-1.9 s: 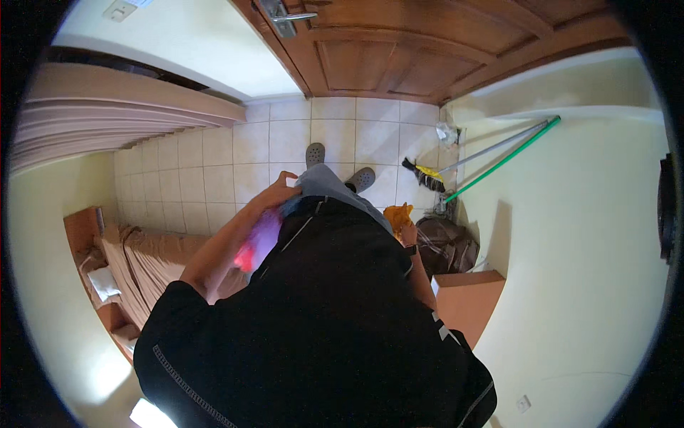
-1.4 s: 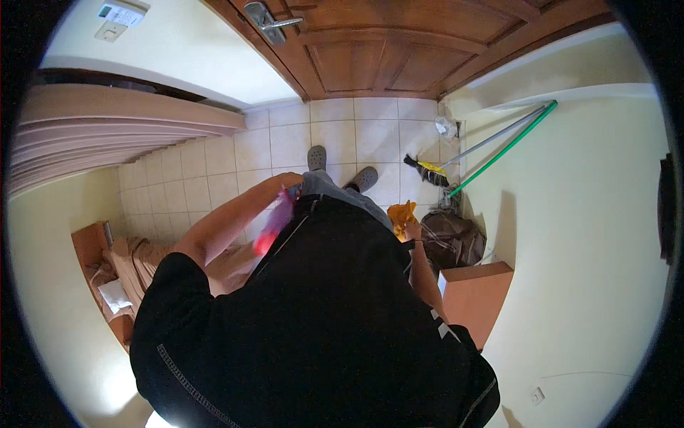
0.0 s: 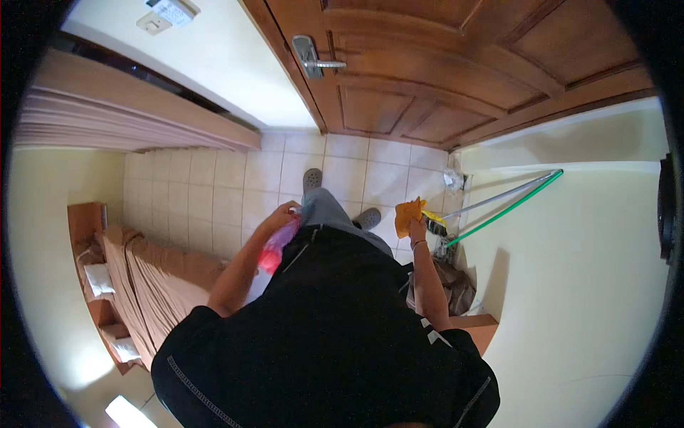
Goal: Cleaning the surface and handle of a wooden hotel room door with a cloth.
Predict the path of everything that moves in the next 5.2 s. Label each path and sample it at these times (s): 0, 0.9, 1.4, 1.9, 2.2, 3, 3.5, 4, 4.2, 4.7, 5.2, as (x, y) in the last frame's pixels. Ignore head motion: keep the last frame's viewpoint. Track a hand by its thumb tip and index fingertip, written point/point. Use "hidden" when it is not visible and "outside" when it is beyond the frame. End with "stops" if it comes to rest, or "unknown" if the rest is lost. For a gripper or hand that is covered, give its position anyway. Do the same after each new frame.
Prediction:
orange cloth: (408, 216) (295, 59) (301, 53) (307, 52) (294, 55) (296, 67) (302, 57) (302, 47) (296, 50) (294, 55) (290, 54)
purple and pink feather duster: (278, 245) (230, 170) (230, 170) (230, 170) (230, 170) (230, 170) (230, 170) (230, 170) (230, 170) hidden hidden
left hand: (296, 219)/(300, 213) (232, 31)/(236, 30) (236, 16)/(237, 10) (231, 18)/(232, 9) (231, 20)/(233, 9) (308, 101)/(310, 98) (308, 85)/(312, 78) (292, 78)/(293, 64) (302, 82)/(301, 66) (313, 128)/(317, 115) (285, 141)/(289, 134)
right hand: (407, 213)/(409, 206) (297, 75)/(301, 57) (298, 74)/(293, 56) (306, 71)/(306, 48) (300, 73)/(294, 59) (305, 79)/(299, 62) (302, 75)/(307, 59) (311, 68)/(310, 51) (309, 69)/(305, 54) (295, 74)/(300, 59) (288, 70)/(297, 61)

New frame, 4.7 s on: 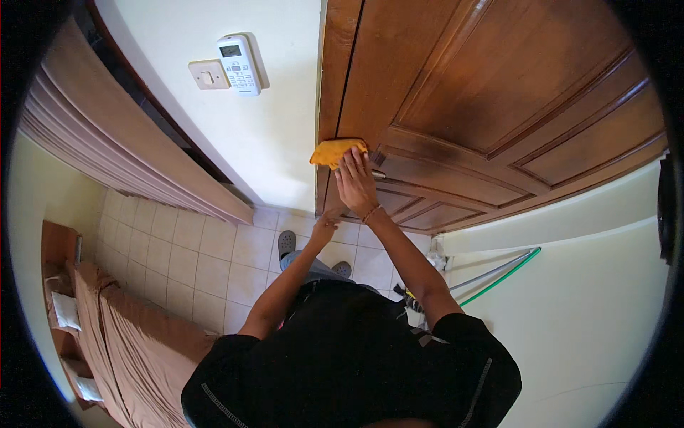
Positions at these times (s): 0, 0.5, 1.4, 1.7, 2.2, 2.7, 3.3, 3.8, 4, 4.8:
orange cloth: (337, 152) (334, 151) (344, 158) (341, 157) (344, 152) (355, 151) (367, 154) (363, 190) (372, 174) (375, 175)
left hand: (331, 220)/(335, 208) (300, 228)/(303, 220) (243, 212)/(249, 213) (240, 212)/(246, 212) (236, 212)/(243, 212) (238, 212)/(245, 211) (239, 209)/(245, 210) (239, 209)/(244, 212) (241, 209)/(245, 211) (234, 211)/(240, 212)
right hand: (336, 173)/(342, 157) (331, 168)/(339, 159) (307, 153)/(329, 156) (307, 150)/(330, 155) (317, 142)/(338, 149) (327, 139)/(348, 149) (344, 150)/(356, 152) (363, 195)/(372, 192) (376, 173)/(385, 173) (360, 174)/(370, 170)

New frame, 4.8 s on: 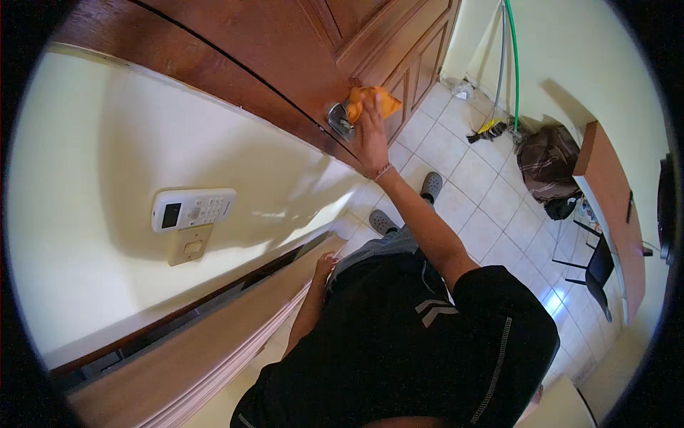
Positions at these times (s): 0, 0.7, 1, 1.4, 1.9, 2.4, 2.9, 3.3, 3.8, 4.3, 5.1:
orange cloth: (370, 103) (360, 114) (365, 106) (357, 114) (348, 129) (358, 129) (351, 135) (348, 142) (332, 142) (337, 141) (327, 135)
right hand: (361, 118)/(362, 105) (350, 144)/(347, 134) (354, 120)/(357, 108) (355, 117)/(359, 109) (346, 130)/(343, 128) (351, 134)/(353, 126) (351, 135)/(354, 131) (353, 139)/(348, 136) (336, 142)/(339, 133) (334, 151)/(334, 138) (330, 141)/(332, 126)

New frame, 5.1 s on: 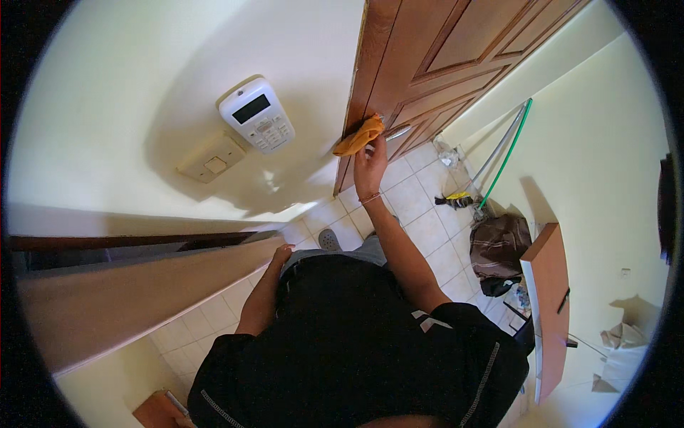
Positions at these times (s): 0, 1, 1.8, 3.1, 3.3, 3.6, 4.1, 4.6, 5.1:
orange cloth: (359, 136) (360, 149) (353, 153) (348, 141) (353, 150) stops
left hand: (290, 247)/(296, 242) (293, 245)/(299, 242) (291, 251)/(297, 247) (291, 247)/(295, 245) (295, 244)/(299, 245) (324, 263)/(323, 265) (320, 270)/(322, 266) (325, 264)/(322, 260) (318, 252)/(317, 255)
right hand: (359, 142)/(367, 131) (360, 150)/(369, 135) (352, 156)/(358, 143) (334, 156)/(352, 137) (340, 160)/(357, 144) stops

